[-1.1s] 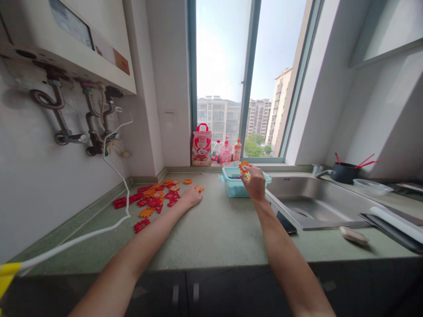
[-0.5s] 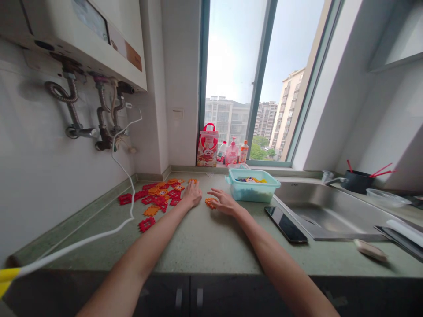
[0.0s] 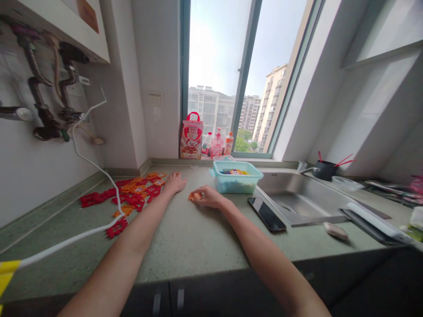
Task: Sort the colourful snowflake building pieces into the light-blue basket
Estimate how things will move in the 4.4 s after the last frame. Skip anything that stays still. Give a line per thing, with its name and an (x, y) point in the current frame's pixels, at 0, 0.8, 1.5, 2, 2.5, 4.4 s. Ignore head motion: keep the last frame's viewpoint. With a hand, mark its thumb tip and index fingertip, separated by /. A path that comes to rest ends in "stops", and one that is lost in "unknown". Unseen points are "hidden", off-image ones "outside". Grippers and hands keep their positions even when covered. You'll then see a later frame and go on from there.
orange snowflake piece: (194, 196) (198, 182) (198, 191) (195, 195) (233, 166) hidden
orange snowflake piece: (179, 184) (190, 197) (189, 194) (189, 197) (230, 167) hidden
orange snowflake piece: (124, 211) (124, 211) (124, 211) (124, 211) hidden (184, 204)
left hand: (185, 180)/(180, 174) (189, 207)/(191, 185) (185, 206)/(189, 184) (185, 204)/(188, 184) (147, 202)/(143, 196) (149, 191)/(138, 189)
right hand: (195, 202)/(190, 197) (197, 186)/(197, 179) (193, 199)/(193, 193) (193, 201)/(192, 196) (228, 170)/(231, 164) (191, 207)/(185, 207)

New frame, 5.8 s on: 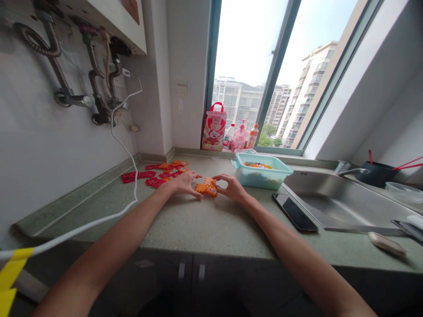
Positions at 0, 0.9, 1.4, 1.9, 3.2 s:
orange snowflake piece: (211, 191) (214, 190) (213, 190) (218, 179) (269, 155)
small stack of orange snowflake pieces: (202, 188) (205, 186) (202, 185) (207, 188) (268, 156)
left hand: (202, 197)/(203, 179) (202, 188)/(201, 183) (199, 186)/(198, 181) (203, 193)/(202, 187) (187, 175)/(183, 170)
right hand: (216, 186)/(212, 181) (221, 192)/(219, 187) (217, 194)/(214, 190) (219, 184)/(219, 178) (265, 160)/(273, 153)

